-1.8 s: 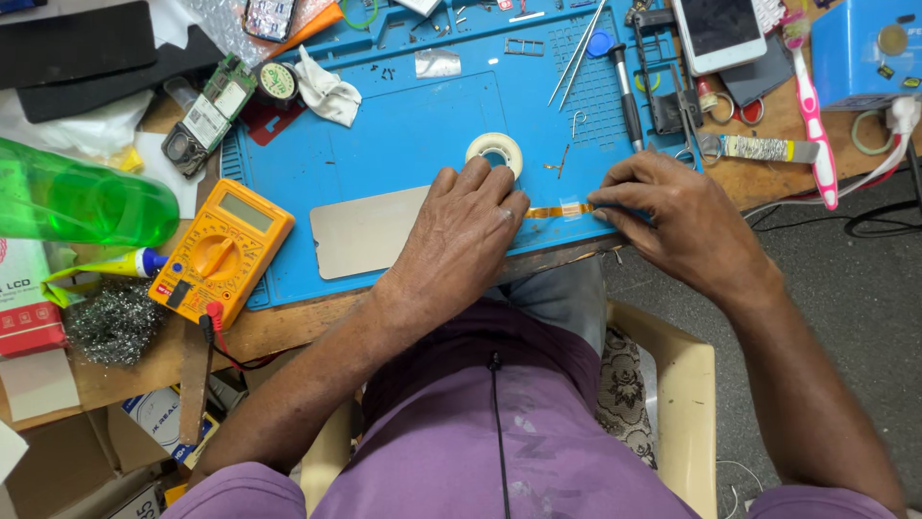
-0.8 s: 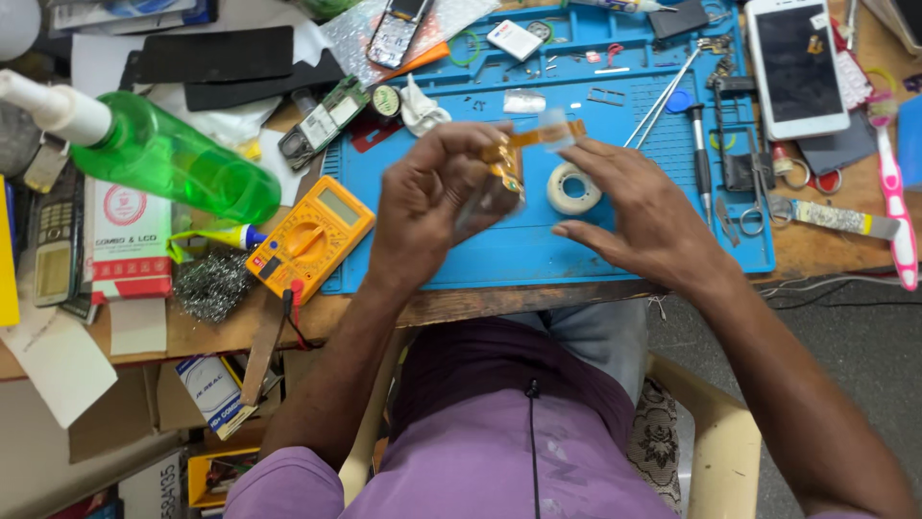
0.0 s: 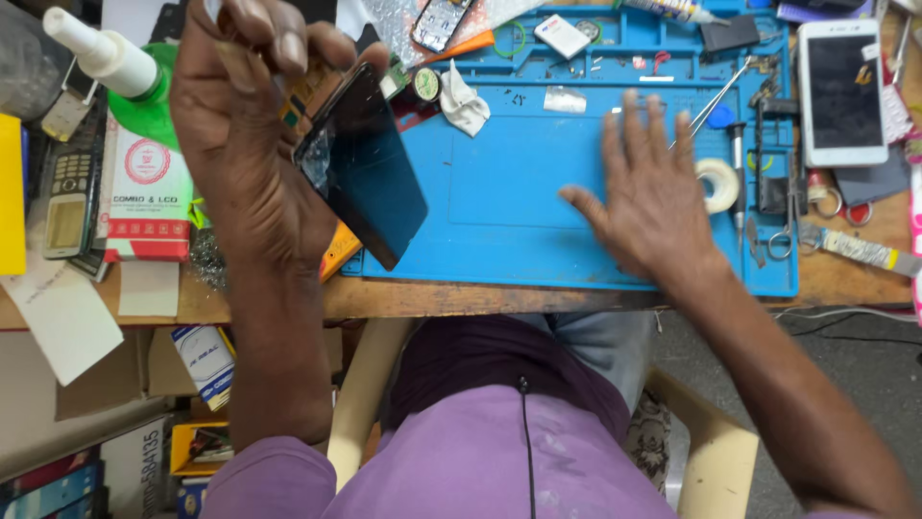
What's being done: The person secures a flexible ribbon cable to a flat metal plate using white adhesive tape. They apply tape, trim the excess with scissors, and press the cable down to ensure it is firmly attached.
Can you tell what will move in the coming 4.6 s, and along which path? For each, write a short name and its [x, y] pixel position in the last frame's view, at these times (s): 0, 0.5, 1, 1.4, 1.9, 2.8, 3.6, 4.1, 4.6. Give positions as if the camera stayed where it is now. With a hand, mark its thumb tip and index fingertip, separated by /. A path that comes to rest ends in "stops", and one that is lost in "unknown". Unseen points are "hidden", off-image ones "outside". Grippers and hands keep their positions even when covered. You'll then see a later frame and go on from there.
phone display panel with silver metal back and orange ribbon cable: [363, 170] [466, 271] [476, 273] [471, 278] [464, 294] [467, 288] [458, 295] [482, 288] [475, 293]
small thin metal blade: hidden hidden hidden hidden hidden hidden hidden [798, 236] [844, 227]
left hand: [252, 61]/[275, 65] [545, 181]/[540, 172] [541, 211]/[559, 184] [543, 217]/[565, 176] [541, 237]/[558, 190] [552, 245]/[559, 191] [545, 237]/[549, 186] [556, 255]/[568, 194] [549, 260]/[566, 196]
right hand: [551, 206]/[581, 123] [648, 110]/[583, 121] [603, 146]/[596, 124] [605, 149]/[592, 118] [594, 146]/[582, 117] [587, 210]/[584, 155] [591, 218]/[589, 172] [794, 247]/[793, 226] [839, 232]/[846, 219]

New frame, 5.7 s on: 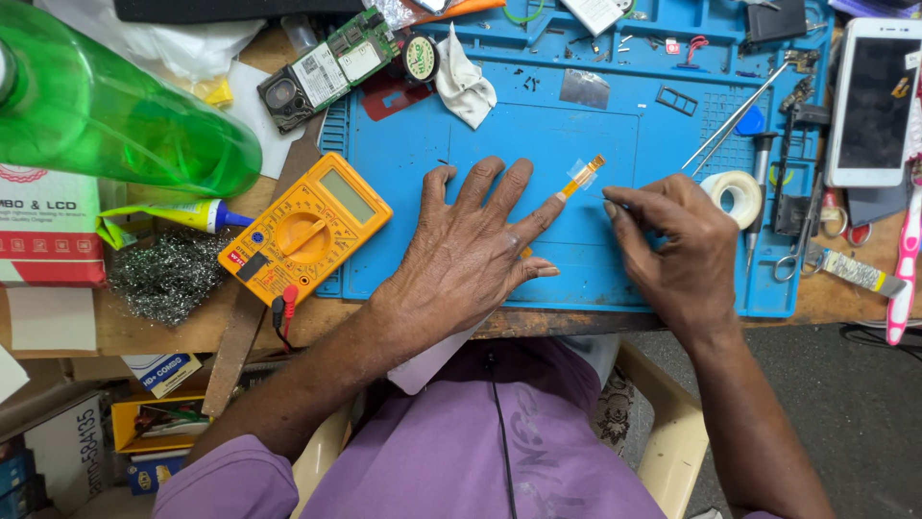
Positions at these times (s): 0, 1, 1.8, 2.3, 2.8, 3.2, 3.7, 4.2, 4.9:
small thin metal blade: [619, 205] [617, 208] [623, 201] [593, 186] [582, 187] stops
right hand: [610, 209]/[608, 188] [602, 207]/[613, 202] [618, 207]/[613, 180] [601, 186]/[608, 185] [585, 195]/[595, 189] stops

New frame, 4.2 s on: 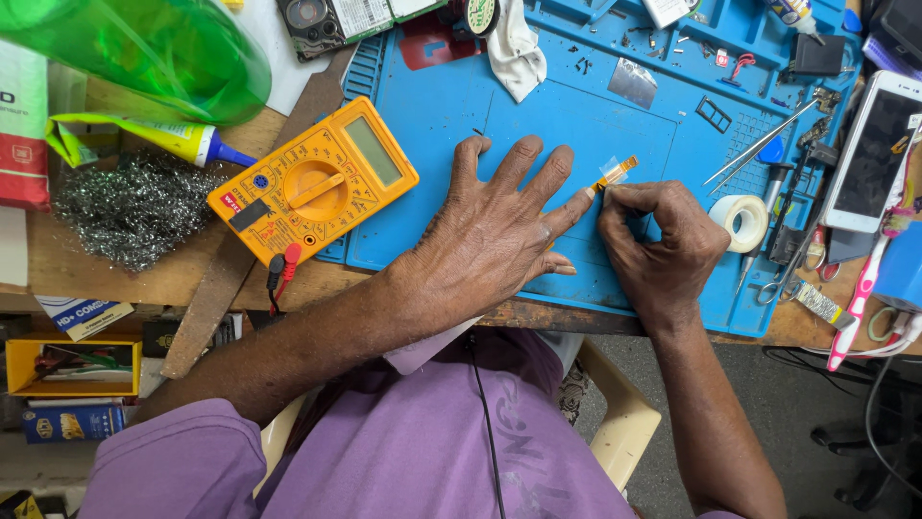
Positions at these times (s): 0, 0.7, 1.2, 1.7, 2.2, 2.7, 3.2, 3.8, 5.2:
small thin metal blade: [604, 187] [602, 190] [602, 193] [602, 193] [621, 199] [603, 192] [599, 193] [634, 182] [609, 184]
left hand: [566, 275]/[583, 189] [566, 277]/[582, 190] [567, 275]/[583, 190] [567, 277]/[584, 191] [564, 278]/[584, 195] [565, 282]/[584, 197] [565, 281]/[585, 196] [562, 277]/[583, 194] [561, 252]/[578, 202]
right hand: [607, 200]/[622, 200] [607, 199]/[621, 202] [607, 204]/[618, 205] [608, 205]/[620, 204] [632, 204]/[638, 197] [611, 195]/[617, 192] [609, 201]/[615, 196] [642, 193]/[642, 188] [625, 192]/[622, 176]

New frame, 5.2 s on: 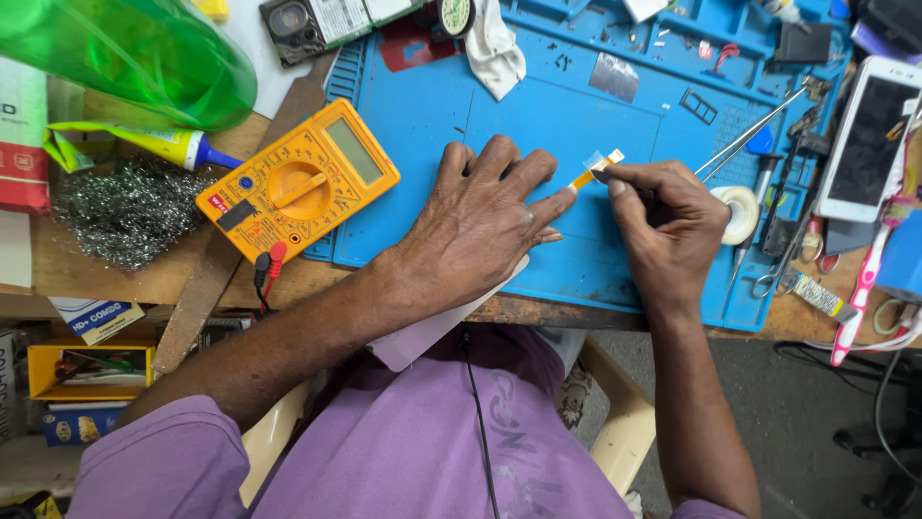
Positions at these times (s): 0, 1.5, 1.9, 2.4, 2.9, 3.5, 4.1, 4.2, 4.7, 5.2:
phone display panel with silver metal back and orange ribbon cable: [447, 300] [443, 253] [443, 253] [443, 253] [443, 253] [443, 253] [443, 253] [443, 253] [457, 241] [443, 228]
flat rusty metal file: [222, 258] outside outside [428, 149] [433, 155] [438, 146] [436, 141] [438, 134] [447, 143] [447, 143]
small thin metal blade: [601, 176] hidden hidden [516, 126] [533, 89] [519, 84] [503, 79] [549, 94] [595, 163] [616, 117]
left hand: [555, 243]/[569, 193] outside outside [346, 251]/[371, 175] [375, 252]/[390, 178] [377, 221]/[406, 155] [375, 222]/[403, 151] [376, 221]/[398, 148] [430, 311]/[487, 246] [510, 307]/[541, 219]
right hand: [618, 183]/[613, 167] [406, 270]/[397, 262] [289, 273]/[279, 256] [532, 121]/[525, 110] [515, 103]/[512, 95] [507, 110]/[517, 119] [523, 79]/[531, 73] [557, 91]/[567, 90] [592, 160]/[597, 155] [609, 114]/[609, 111]

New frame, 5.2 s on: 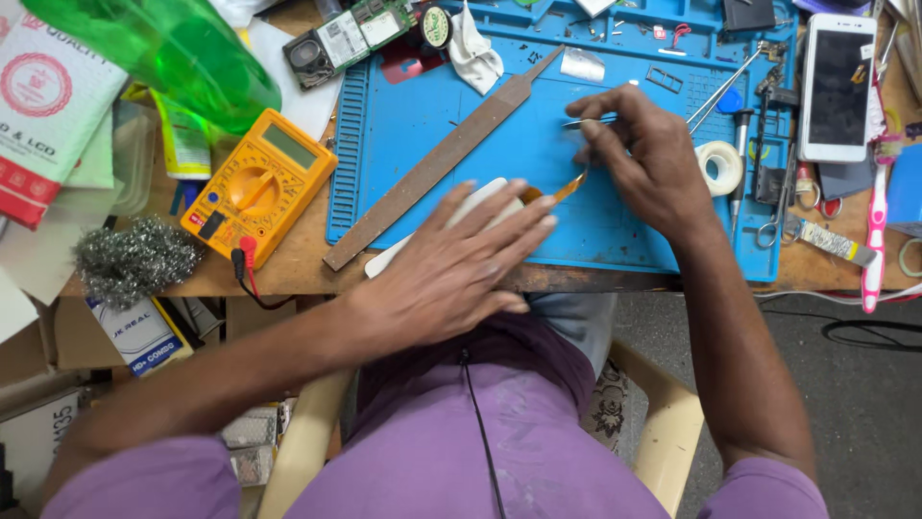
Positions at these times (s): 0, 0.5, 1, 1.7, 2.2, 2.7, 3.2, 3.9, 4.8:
phone display panel with silver metal back and orange ribbon cable: [447, 238] [454, 260] [448, 265] [437, 273] [437, 265] [415, 262] [415, 262] [415, 262] [421, 267]
flat rusty metal file: [436, 163] [436, 163] [436, 163] [436, 163] [436, 163] [436, 153] [507, 225] [552, 235] [544, 247]
small thin metal blade: [583, 123] [581, 141] [626, 124] [594, 177] [572, 213] [572, 213] [572, 213] [591, 230] [642, 187]
left hand: [517, 306]/[534, 222] [550, 272]/[563, 195] [565, 266]/[569, 183] [509, 231]/[552, 176] [520, 231]/[562, 168] [394, 208]/[407, 130] [461, 277]/[494, 209] [529, 262]/[538, 232] [525, 278]/[536, 243]
right hand: [588, 123]/[589, 122] [590, 138]/[592, 135] [633, 113]/[637, 117] [583, 213]/[584, 180] [586, 216]/[587, 188] [573, 210]/[564, 166] [580, 213]/[590, 205] [599, 227]/[607, 225] [646, 186]/[655, 187]

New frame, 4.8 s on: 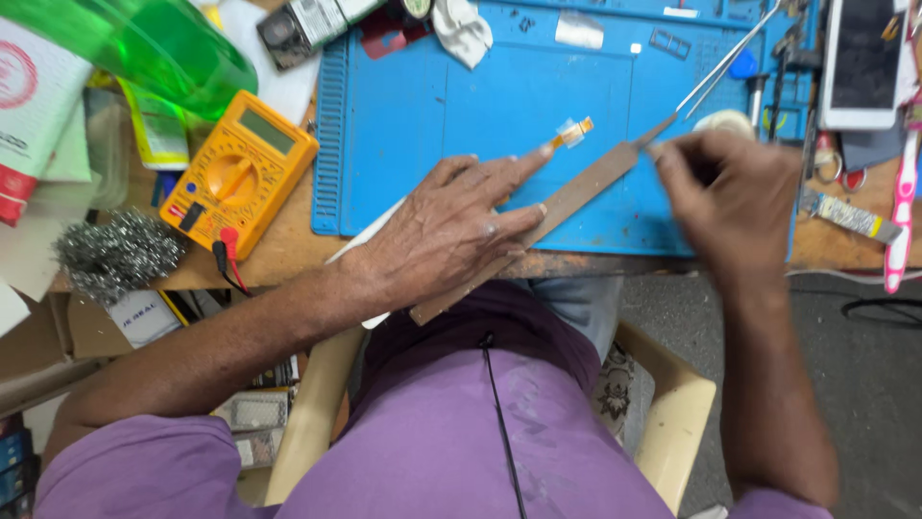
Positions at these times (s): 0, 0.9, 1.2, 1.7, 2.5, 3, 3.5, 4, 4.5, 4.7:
small thin metal blade: [648, 150] [597, 187] [588, 187] [574, 206] [584, 198] [631, 153] [602, 176] [605, 172] [607, 186] [573, 228]
right hand: [654, 149]/[664, 149] [590, 218]/[592, 205] [586, 221]/[584, 206] [587, 203]/[597, 202] [603, 198]/[617, 189] [619, 179]/[621, 165] [607, 187]/[620, 178] [615, 210]/[614, 199] [604, 224]/[605, 219] [583, 249]/[578, 228]

